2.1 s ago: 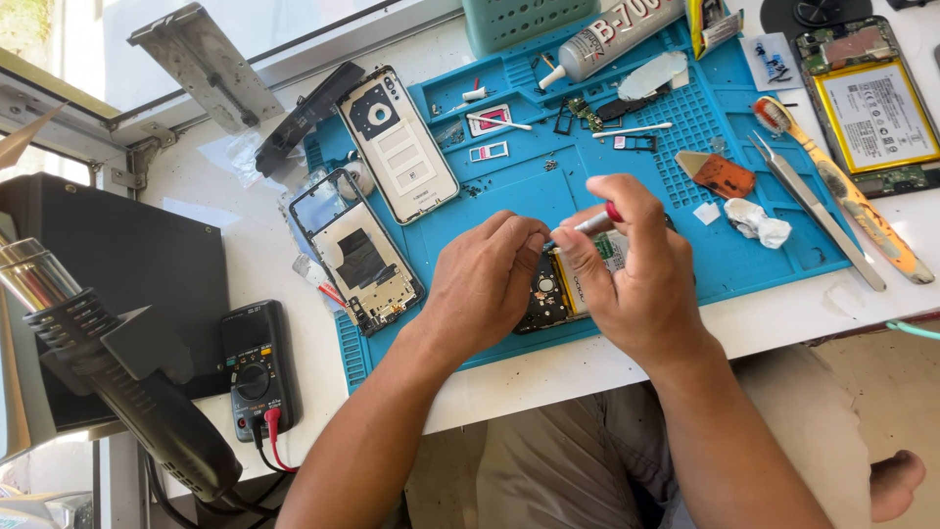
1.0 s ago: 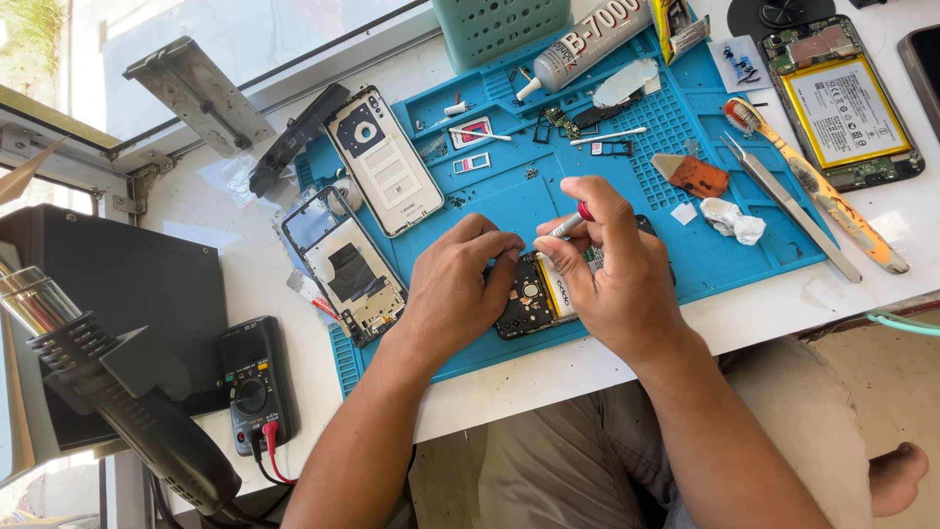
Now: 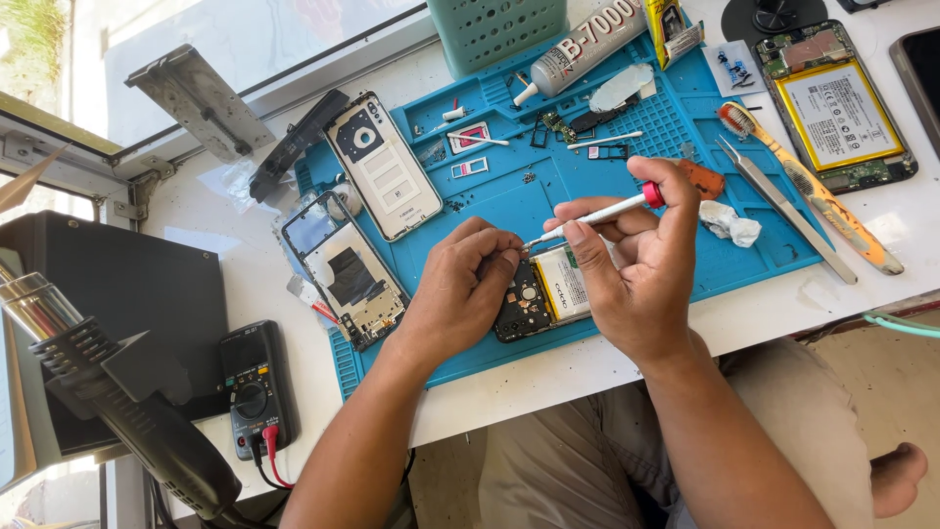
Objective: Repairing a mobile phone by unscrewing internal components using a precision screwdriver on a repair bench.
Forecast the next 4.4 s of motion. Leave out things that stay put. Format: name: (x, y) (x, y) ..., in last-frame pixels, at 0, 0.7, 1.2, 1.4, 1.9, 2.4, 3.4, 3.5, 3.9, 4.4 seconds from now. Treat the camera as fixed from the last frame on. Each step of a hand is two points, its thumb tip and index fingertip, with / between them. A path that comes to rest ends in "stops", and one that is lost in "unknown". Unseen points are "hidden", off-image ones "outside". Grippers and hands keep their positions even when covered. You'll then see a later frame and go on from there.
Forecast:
silver precision screwdriver with red cap: (596, 216) (605, 217) (600, 221) (595, 224) (536, 244) (507, 253) (506, 248) (504, 249) (504, 248) (513, 247)
left hand: (514, 248)/(525, 248) (512, 248)/(525, 251) (510, 250)/(522, 256) (504, 256)/(525, 256) (453, 231)/(483, 225) (458, 239)/(481, 222) (473, 273)/(470, 274) stops
right hand: (570, 229)/(624, 173) (576, 226)/(636, 174) (571, 231)/(628, 177) (568, 235)/(622, 181) (517, 264)/(537, 208) (501, 275)/(502, 215) (486, 274)/(502, 213) (503, 270)/(496, 215) (501, 265)/(499, 213) (493, 265)/(510, 214)

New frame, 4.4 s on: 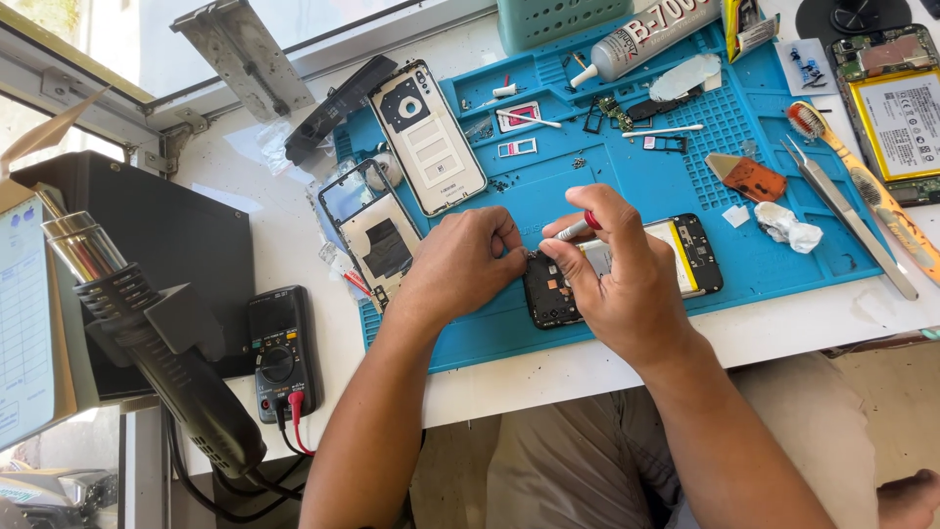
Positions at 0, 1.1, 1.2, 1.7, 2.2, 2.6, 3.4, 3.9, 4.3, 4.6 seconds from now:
left hand: (516, 254)/(513, 257) (514, 252)/(508, 258) (513, 252)/(509, 258) (513, 253)/(512, 257) (505, 258)/(509, 250) (515, 255)/(521, 252) (526, 266)/(520, 273) (519, 248)/(518, 259) (518, 236)/(520, 253) (524, 236)/(524, 236)
right hand: (546, 248)/(574, 196) (550, 257)/(560, 202) (546, 254)/(559, 201) (537, 260)/(563, 197) (549, 252)/(570, 196) (544, 255)/(572, 194) (551, 252)/(590, 179) (556, 249)/(587, 183) (550, 255)/(586, 189) (553, 258)/(586, 195)

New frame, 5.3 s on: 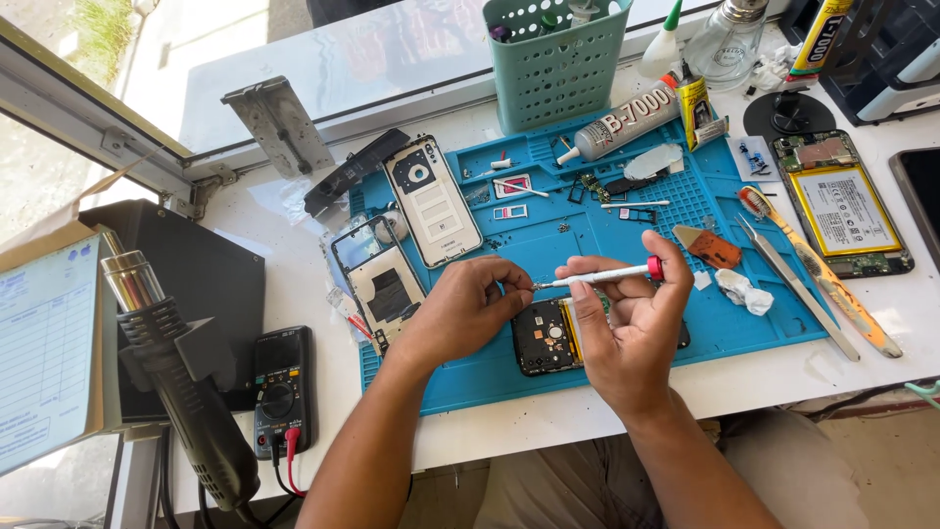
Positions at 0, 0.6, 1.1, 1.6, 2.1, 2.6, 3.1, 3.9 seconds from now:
silver precision screwdriver with red cap: (602, 276) (611, 276) (620, 274) (621, 272) (617, 277) (577, 296) (567, 296) (550, 310)
left hand: (526, 288)/(533, 289) (531, 283)/(542, 287) (532, 283)/(542, 286) (538, 282)/(544, 288) (523, 292)/(542, 300) (484, 260)/(497, 249) (489, 262)/(502, 248) (494, 267)/(506, 253)
right hand: (574, 292)/(646, 236) (583, 291)/(650, 237) (590, 290)/(663, 235) (594, 287)/(661, 235) (593, 284)/(650, 240) (559, 309)/(594, 253) (551, 315)/(581, 259) (533, 322)/(545, 280)

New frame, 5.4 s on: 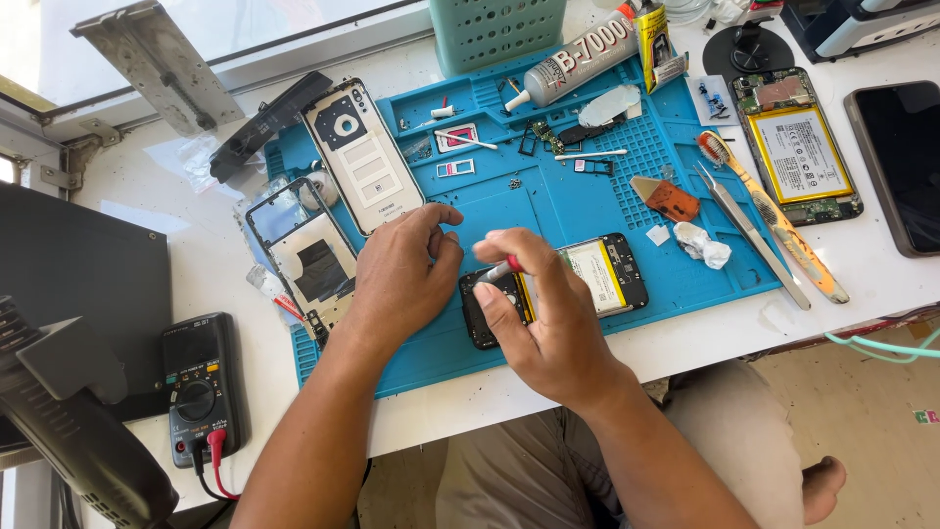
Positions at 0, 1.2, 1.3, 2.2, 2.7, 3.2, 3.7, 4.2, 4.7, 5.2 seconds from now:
silver precision screwdriver with red cap: (498, 272) (502, 269) (503, 267) (500, 271) (524, 252) (534, 247) (538, 247) (546, 247) (577, 241) (582, 245)
left hand: (443, 235)/(460, 216) (444, 240)/(459, 223) (444, 241)/(460, 223) (443, 239)/(460, 223) (453, 263)/(470, 263) (465, 271)/(476, 269) (469, 263)/(468, 282) (466, 240)/(467, 274) (471, 229)/(483, 266) (472, 239)/(479, 269)
right hand: (483, 287)/(488, 233) (486, 285)/(504, 232) (483, 284)/(503, 228) (483, 286)/(502, 231) (503, 269)/(544, 202) (514, 265)/(565, 196) (516, 263)/(572, 193) (524, 262)/(587, 192) (557, 251)/(642, 195) (569, 249)/(638, 207)

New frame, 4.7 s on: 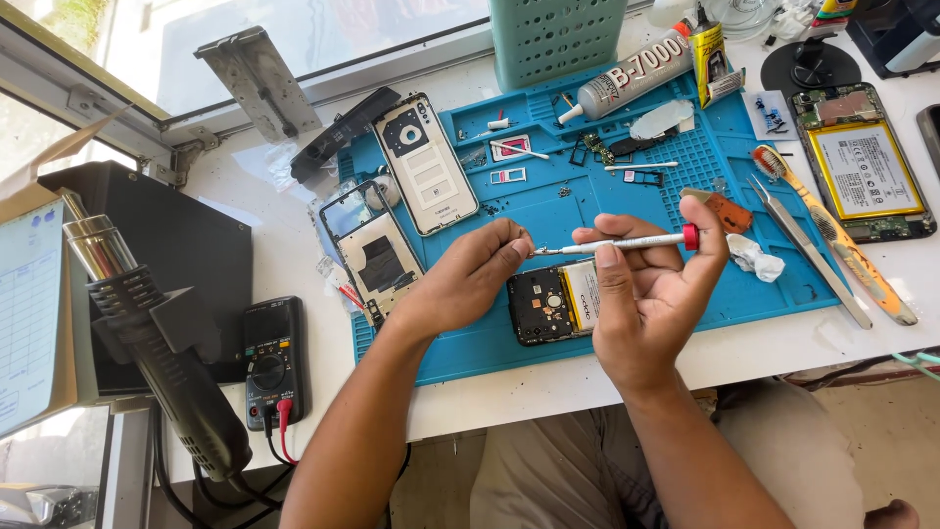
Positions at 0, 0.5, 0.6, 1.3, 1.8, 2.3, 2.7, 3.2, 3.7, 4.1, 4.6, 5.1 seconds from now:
silver precision screwdriver with red cap: (623, 244) (628, 246) (627, 248) (619, 249) (622, 245) (622, 244) (616, 253) (616, 255) (590, 274) (568, 290) (554, 299) (534, 309)
left hand: (522, 230)/(531, 265) (523, 239)/(527, 268) (524, 239)/(527, 270) (528, 239)/(529, 271) (531, 237)/(528, 271) (517, 226)/(541, 252) (487, 208)/(516, 222) (486, 210)/(516, 222) (485, 212)/(509, 223) stops
right hand: (603, 253)/(688, 202) (614, 250)/(684, 213) (613, 252)/(684, 212) (604, 252)/(668, 219) (605, 249)/(669, 211) (608, 251)/(677, 202) (605, 260)/(665, 209) (605, 265)/(666, 212) (582, 281)/(619, 216) (564, 300)/(580, 235) (546, 314)/(550, 253) (532, 325)/(518, 274)

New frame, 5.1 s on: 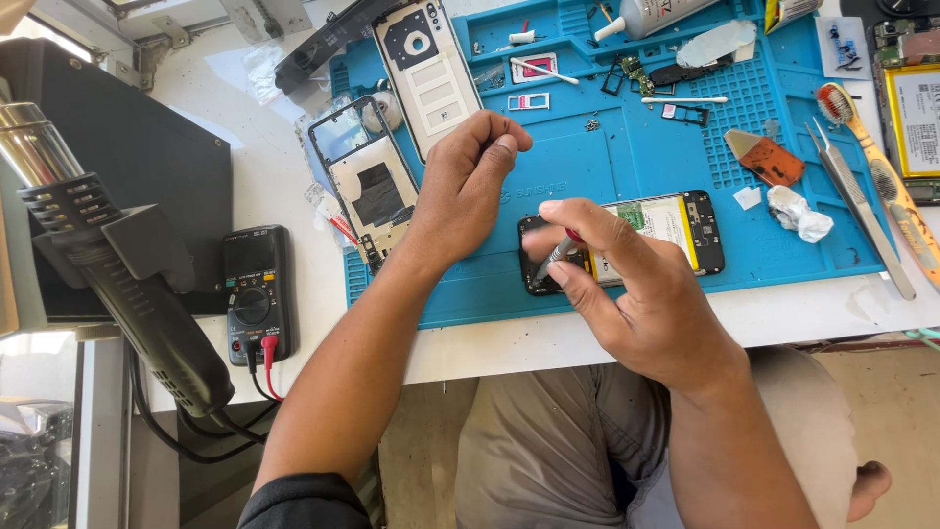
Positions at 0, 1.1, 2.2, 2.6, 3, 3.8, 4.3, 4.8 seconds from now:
silver precision screwdriver with red cap: (558, 253) (567, 246) (566, 247) (570, 241) (577, 238) (714, 193) (709, 191) (699, 194)
left hand: (507, 138)/(530, 151) (521, 147)/(537, 155) (525, 148)/(539, 156) (527, 150)/(536, 160) (537, 154)/(542, 169) (599, 242)/(602, 228) (595, 232)/(596, 232) (578, 226)/(585, 230)
right hand: (552, 270)/(545, 209) (552, 272)/(555, 207) (548, 271)/(554, 206) (546, 274)/(564, 192) (555, 266)/(575, 190) (673, 188)/(776, 131) (671, 185)/(766, 135) (662, 187)/(752, 141)

